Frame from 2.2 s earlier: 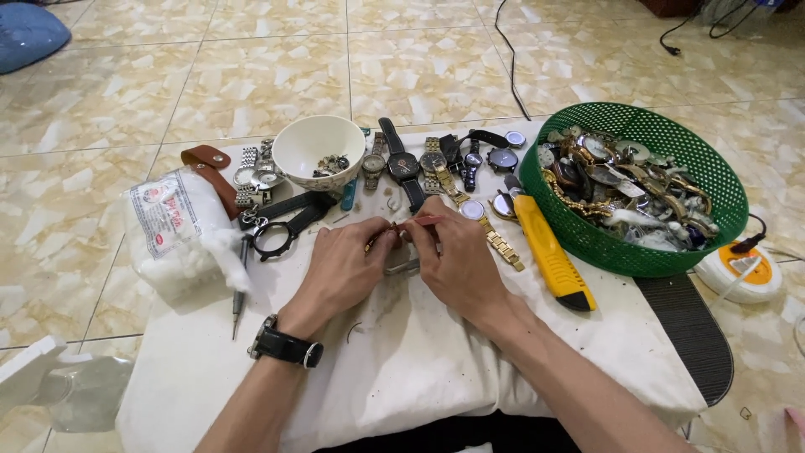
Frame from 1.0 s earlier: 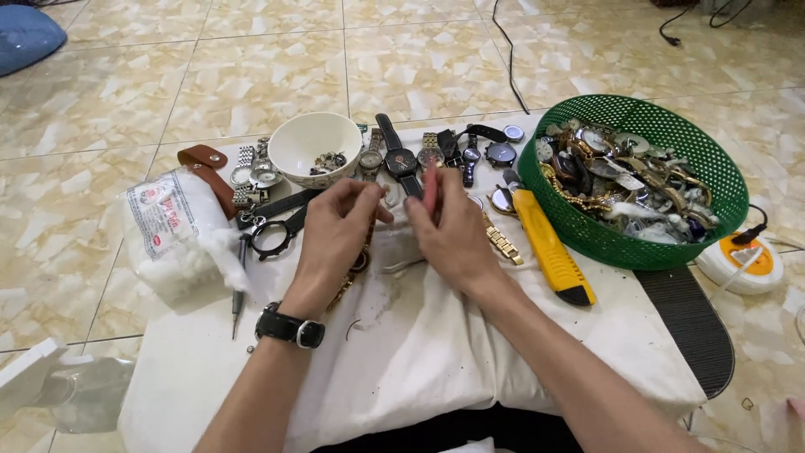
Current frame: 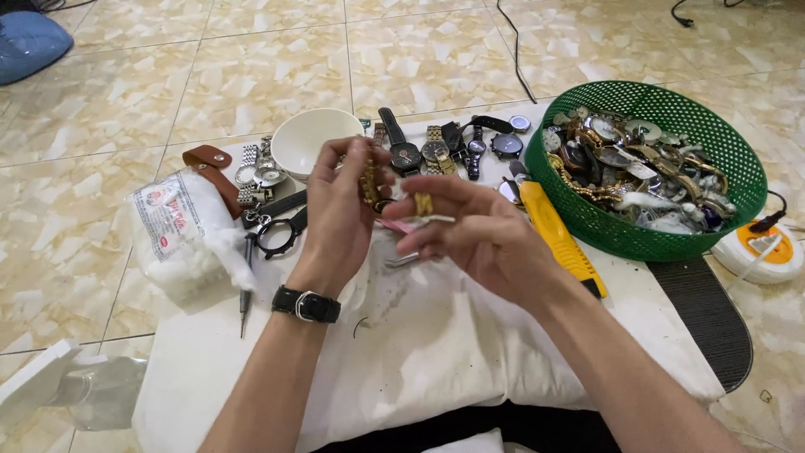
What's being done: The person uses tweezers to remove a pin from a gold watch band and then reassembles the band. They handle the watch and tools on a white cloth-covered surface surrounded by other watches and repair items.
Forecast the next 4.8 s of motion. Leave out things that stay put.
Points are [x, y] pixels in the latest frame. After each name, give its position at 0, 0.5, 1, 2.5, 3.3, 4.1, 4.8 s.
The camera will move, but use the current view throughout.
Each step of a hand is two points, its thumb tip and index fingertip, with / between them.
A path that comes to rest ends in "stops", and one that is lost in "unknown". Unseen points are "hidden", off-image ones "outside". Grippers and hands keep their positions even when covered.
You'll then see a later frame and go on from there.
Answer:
gold link-band watch: [381, 201] [393, 199] [408, 216] [419, 207] [421, 208] [408, 169] [418, 195]
left hand: [357, 139]/[360, 141] [387, 161]/[390, 161] [419, 186]/[416, 172] [410, 186]/[412, 170] [413, 191]/[412, 182] [368, 180]/[371, 151] [380, 181]/[390, 163]
right hand: [445, 236]/[400, 185] [440, 181]/[411, 151] [430, 172]/[421, 179] [436, 176]/[425, 170] [431, 177]/[422, 166] [484, 126]/[476, 109] [474, 164]/[487, 153]

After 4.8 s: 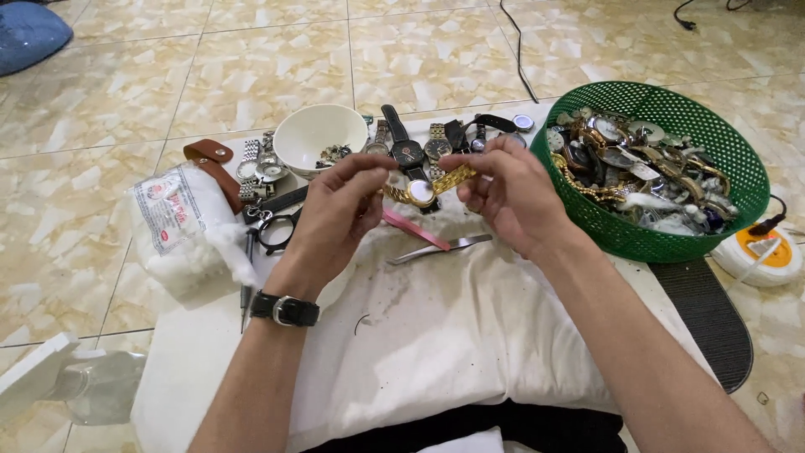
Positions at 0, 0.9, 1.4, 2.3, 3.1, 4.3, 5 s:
gold link-band watch: [420, 191] [443, 204] [425, 210] [422, 217] [423, 220] [420, 209] [425, 205]
left hand: [382, 177]/[392, 159] [396, 183]/[415, 177] [412, 183]/[421, 185] [419, 198]/[432, 211] [419, 196]/[434, 204] [419, 198]/[430, 202] [427, 202]/[434, 202]
right hand: [477, 161]/[490, 151] [464, 162]/[448, 143] [449, 174]/[432, 157] [434, 184]/[418, 172] [424, 194]/[416, 178] [422, 191]/[416, 172] [428, 184]/[422, 167]

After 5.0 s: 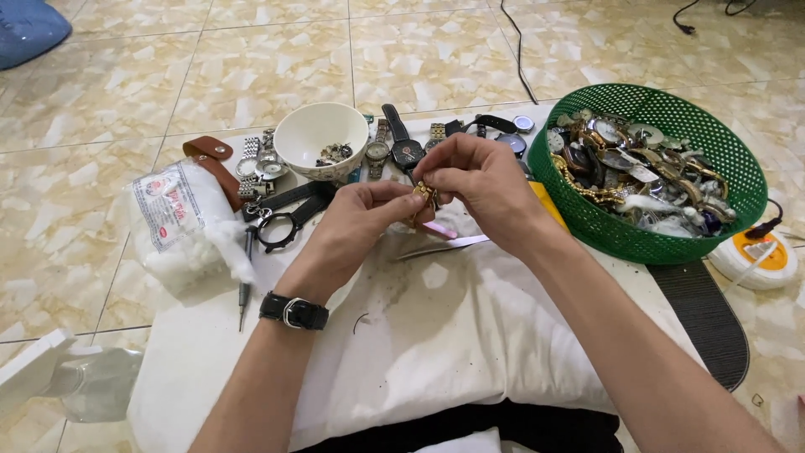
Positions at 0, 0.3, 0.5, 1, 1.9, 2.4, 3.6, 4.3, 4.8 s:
gold link-band watch: [424, 201] [425, 201] [421, 209] [414, 217] [424, 192] [420, 189] [412, 185] [402, 184] [410, 183]
left hand: [426, 199]/[433, 199] [423, 201]/[420, 173] [424, 199]/[417, 183] [424, 188]/[415, 194] [423, 201]/[429, 195] [419, 190]/[424, 190] [414, 183]/[419, 185] [402, 166]/[411, 172] [403, 170]/[412, 173]
right hand: [427, 181]/[422, 164] [431, 181]/[423, 163] [424, 188]/[418, 170] [415, 201]/[413, 179] [419, 172]/[421, 156] [422, 176]/[424, 190] [413, 209]/[419, 202] [405, 196]/[402, 195] [415, 195]/[407, 191]

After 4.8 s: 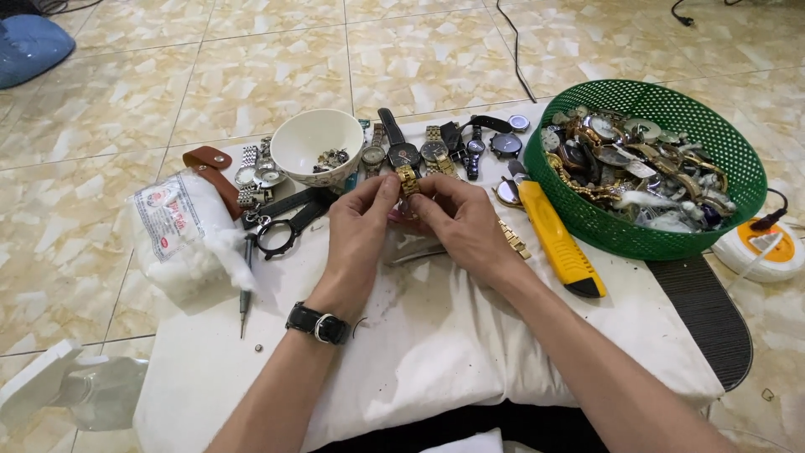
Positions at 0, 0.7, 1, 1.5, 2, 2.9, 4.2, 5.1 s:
gold link-band watch: [406, 189] [410, 192] [408, 198] [417, 204] [421, 200] [422, 201] [410, 206] [411, 202]
left hand: [399, 176]/[409, 178] [411, 190]/[411, 178] [401, 185]/[406, 183] [407, 190]/[412, 190] [412, 193]/[413, 191] [405, 200]/[411, 189] [395, 191]/[406, 198] [390, 191]/[413, 190]

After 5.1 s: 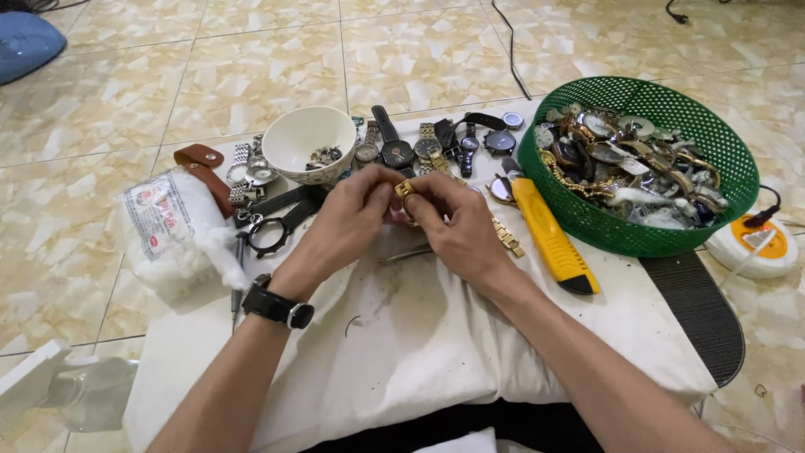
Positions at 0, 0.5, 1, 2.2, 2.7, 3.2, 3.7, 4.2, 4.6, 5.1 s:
gold link-band watch: [405, 199] [408, 208] [403, 188] [385, 228] [376, 216] [376, 252] [369, 248] stops
pink tweezers: [396, 215] [396, 215] [396, 215] [386, 212] [396, 202] [427, 180] [408, 196] [412, 202] [430, 207] [451, 205]
silver tweezers: [409, 253] [409, 253] [409, 253] [418, 197] [416, 210] [434, 180] [403, 189] [410, 196] hidden hidden
black leather-strap watch: [396, 154] [396, 154] [396, 154] [396, 154] [396, 154] [399, 147] [408, 141] stops
left hand: [384, 188]/[408, 186] [383, 175]/[394, 162] [341, 172]/[349, 175] [395, 251]/[368, 229] [373, 217]/[362, 201] [378, 250]/[372, 242] [361, 215]/[355, 213] [368, 198]/[362, 195] [396, 183]/[391, 183] [435, 175]/[448, 170]
right hand: [410, 199]/[396, 195] [413, 193]/[410, 200] [437, 174]/[450, 171] [422, 222]/[432, 197] [428, 218]/[424, 198] [464, 188]/[464, 179] [422, 185]/[421, 180] [424, 186]/[429, 189] [456, 201]/[455, 207] [475, 192]/[467, 204]

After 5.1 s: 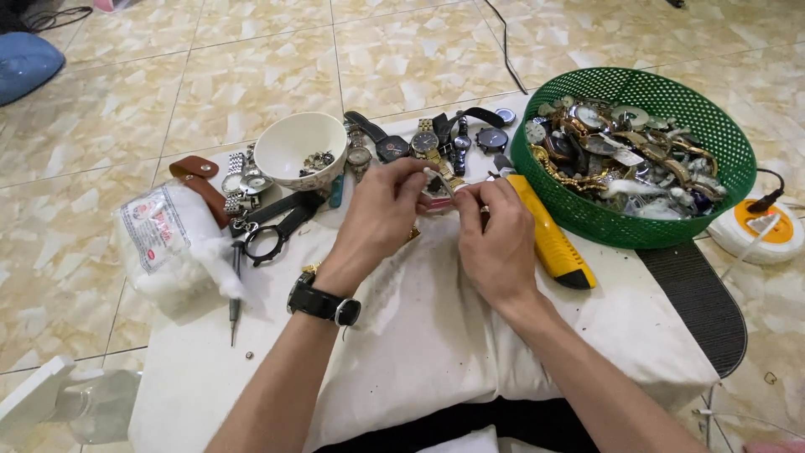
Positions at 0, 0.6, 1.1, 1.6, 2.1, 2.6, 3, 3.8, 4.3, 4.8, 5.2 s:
pink tweezers: [436, 205] [445, 200] [441, 199] [408, 204] [408, 208] hidden hidden [409, 210] [409, 210] [409, 209] [426, 214]
silver tweezers: hidden hidden hidden hidden hidden hidden [467, 189] [484, 149] [445, 167] [416, 179] [440, 164]
small white cotton wad: [629, 189] [629, 189] [629, 189] [629, 189] [634, 191] [474, 127] [416, 196] [440, 169] [425, 165] hidden hidden
left hand: [421, 175]/[435, 170] [430, 149]/[445, 153] [400, 136]/[421, 143] [530, 135]/[559, 131] [620, 182]/[597, 180] [463, 139]/[469, 121] [426, 200]/[407, 194] [349, 144]/[358, 143] [382, 180]/[373, 190] [401, 198]/[409, 188] [402, 195]/[413, 191]
right hand: [463, 191]/[456, 203] [471, 185]/[464, 197] [468, 184]/[455, 196] [440, 221]/[445, 222] [423, 211]/[428, 219] [455, 198]/[456, 213] [425, 180]/[432, 192] [454, 156]/[454, 176] [420, 177]/[434, 186] [423, 189]/[416, 184] [439, 183]/[426, 174]

